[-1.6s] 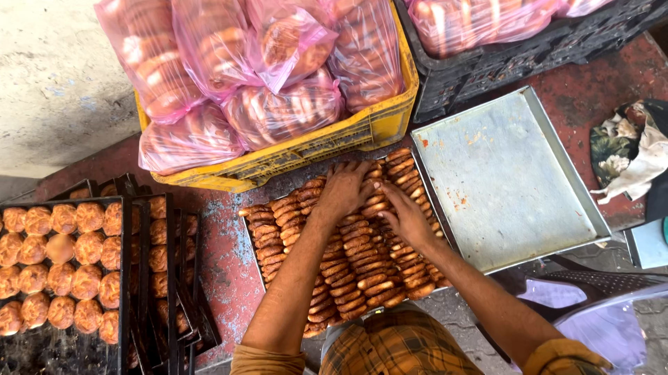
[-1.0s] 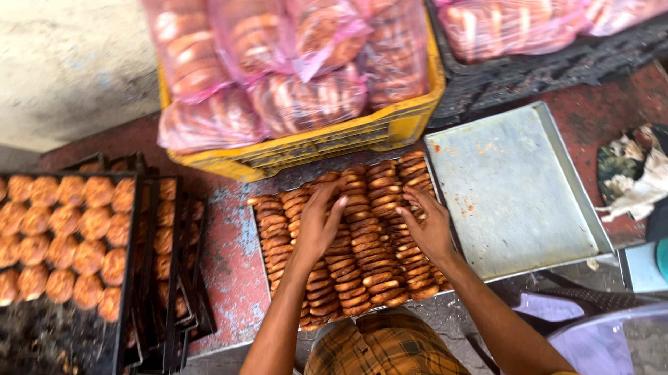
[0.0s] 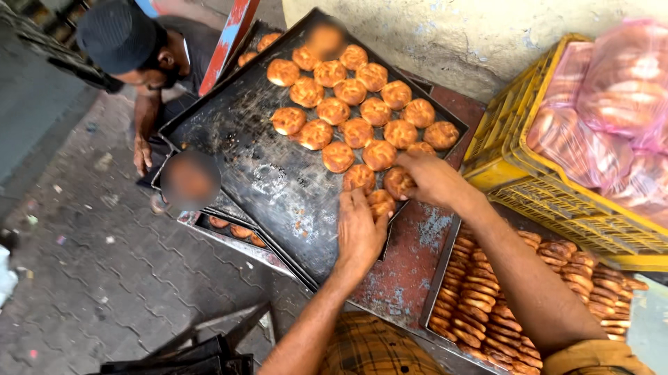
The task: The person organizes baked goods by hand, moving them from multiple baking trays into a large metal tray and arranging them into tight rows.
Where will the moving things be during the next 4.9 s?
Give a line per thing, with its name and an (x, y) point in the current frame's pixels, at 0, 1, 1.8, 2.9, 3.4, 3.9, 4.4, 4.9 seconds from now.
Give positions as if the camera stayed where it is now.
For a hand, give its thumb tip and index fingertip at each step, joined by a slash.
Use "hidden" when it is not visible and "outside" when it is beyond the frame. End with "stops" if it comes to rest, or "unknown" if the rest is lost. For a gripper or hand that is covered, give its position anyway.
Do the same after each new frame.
stack of golden round buns: (380, 185) (370, 149) (347, 165) (335, 170) (363, 186) (348, 187) (352, 193) (503, 267)
left hand: (386, 212)/(365, 191) (363, 161)/(348, 137) (337, 201)/(332, 176) (322, 112)/(294, 99) (339, 170)/(322, 131) (328, 144)/(348, 147) (336, 147)/(358, 152) (532, 237)/(530, 224)
right hand: (404, 193)/(395, 162) (388, 161)/(372, 129) (359, 173)/(339, 131) (336, 207)/(324, 166) (364, 225)/(367, 158) (350, 233)/(359, 165) (351, 238)/(370, 167) (504, 320)/(519, 243)

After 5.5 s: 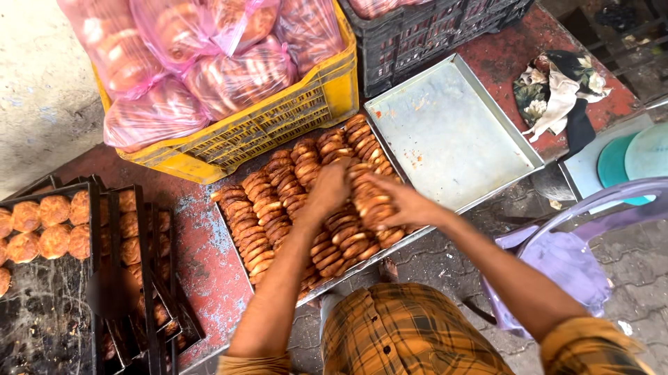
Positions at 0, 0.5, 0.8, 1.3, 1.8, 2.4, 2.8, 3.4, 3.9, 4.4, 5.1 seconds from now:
stack of golden round buns: (369, 196) (352, 196) (356, 197) (361, 198) (364, 204) (366, 205) (368, 206) (359, 203) (359, 203) hidden hidden
left hand: (349, 176)/(354, 163) (325, 182)/(340, 159) (360, 192)/(352, 161) (370, 216)/(350, 175) (368, 215)/(360, 181) (374, 215)/(368, 188) (373, 218)/(364, 188) (374, 218)/(350, 171) (211, 302)/(200, 285) outside outside
right hand: (376, 230)/(362, 172) (369, 222)/(350, 180) (375, 215)/(357, 174) (376, 221)/(368, 178) (378, 215)/(379, 211) (381, 212)/(374, 199) (378, 215)/(372, 193) (378, 215)/(370, 192) (360, 172)/(357, 159) (76, 287)/(63, 277) (7, 314)/outside

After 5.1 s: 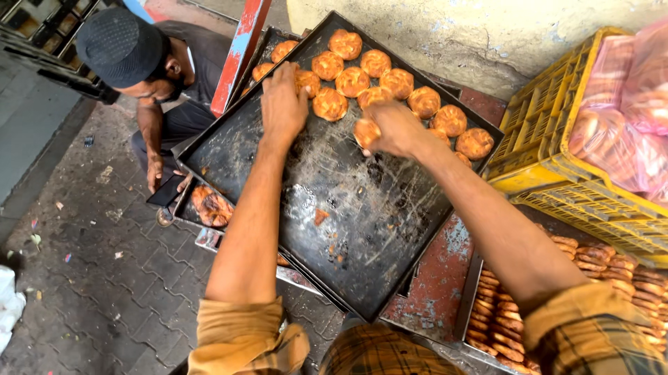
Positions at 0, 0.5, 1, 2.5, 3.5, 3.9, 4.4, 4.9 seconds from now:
small stack of golden buns: (366, 132) (452, 113) (392, 161) outside outside outside stops
left hand: (308, 89)/(292, 62) (314, 101)/(303, 86) (359, 168)/(351, 157) outside outside outside outside outside
right hand: (368, 155)/(366, 124) (438, 130)/(440, 127) (418, 172)/(426, 150) outside outside outside outside outside

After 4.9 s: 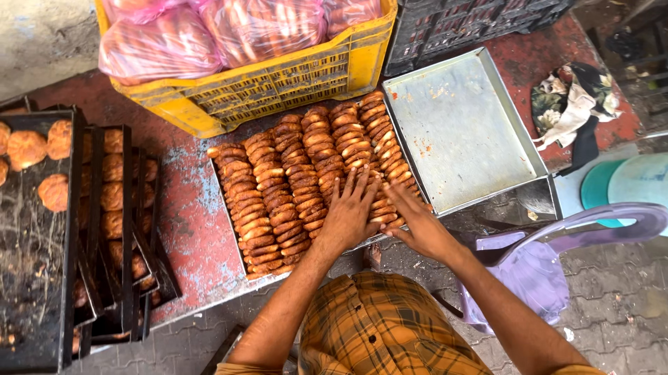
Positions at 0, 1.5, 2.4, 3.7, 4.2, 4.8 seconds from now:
left hand: (384, 226)/(376, 178) (386, 222)/(367, 182) (229, 258)/(216, 222) outside outside outside
right hand: (386, 234)/(388, 189) (361, 129)/(367, 135) (320, 102)/(339, 75) (51, 171)/(24, 141) (14, 169)/outside outside

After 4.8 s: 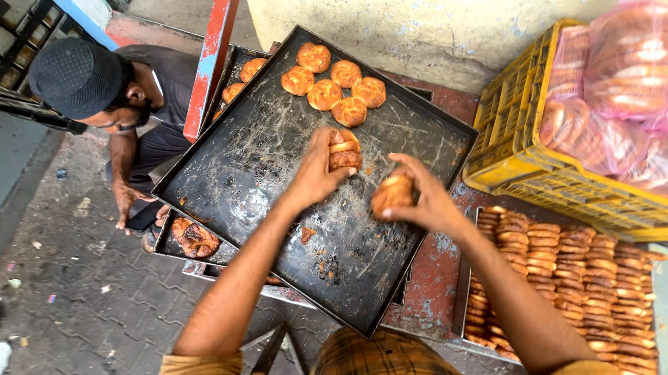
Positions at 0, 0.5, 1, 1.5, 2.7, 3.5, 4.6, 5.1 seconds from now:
stack of golden round buns: (369, 175) (371, 201) (358, 202) (365, 210) outside outside stops
left hand: (354, 168)/(340, 132) (363, 186)/(349, 153) (346, 195)/(340, 163) (341, 176)/(361, 179) outside outside outside outside
right hand: (383, 212)/(390, 164) (376, 241)/(378, 216) (367, 229)/(368, 202) (355, 241)/(381, 188) (667, 365)/outside (649, 315)/outside (654, 317)/outside (659, 321)/outside

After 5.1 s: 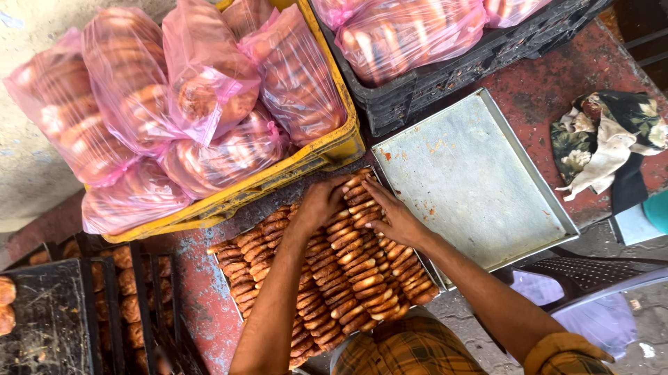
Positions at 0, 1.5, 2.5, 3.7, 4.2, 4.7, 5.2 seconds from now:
stack of golden round buns: (360, 202) (312, 246) hidden hidden hidden hidden hidden
left hand: (345, 197)/(349, 180) outside/(223, 357) (6, 341)/outside outside outside outside outside
right hand: (369, 227)/(365, 181) (322, 239)/(315, 225) (13, 308)/outside (9, 293)/outside outside outside outside

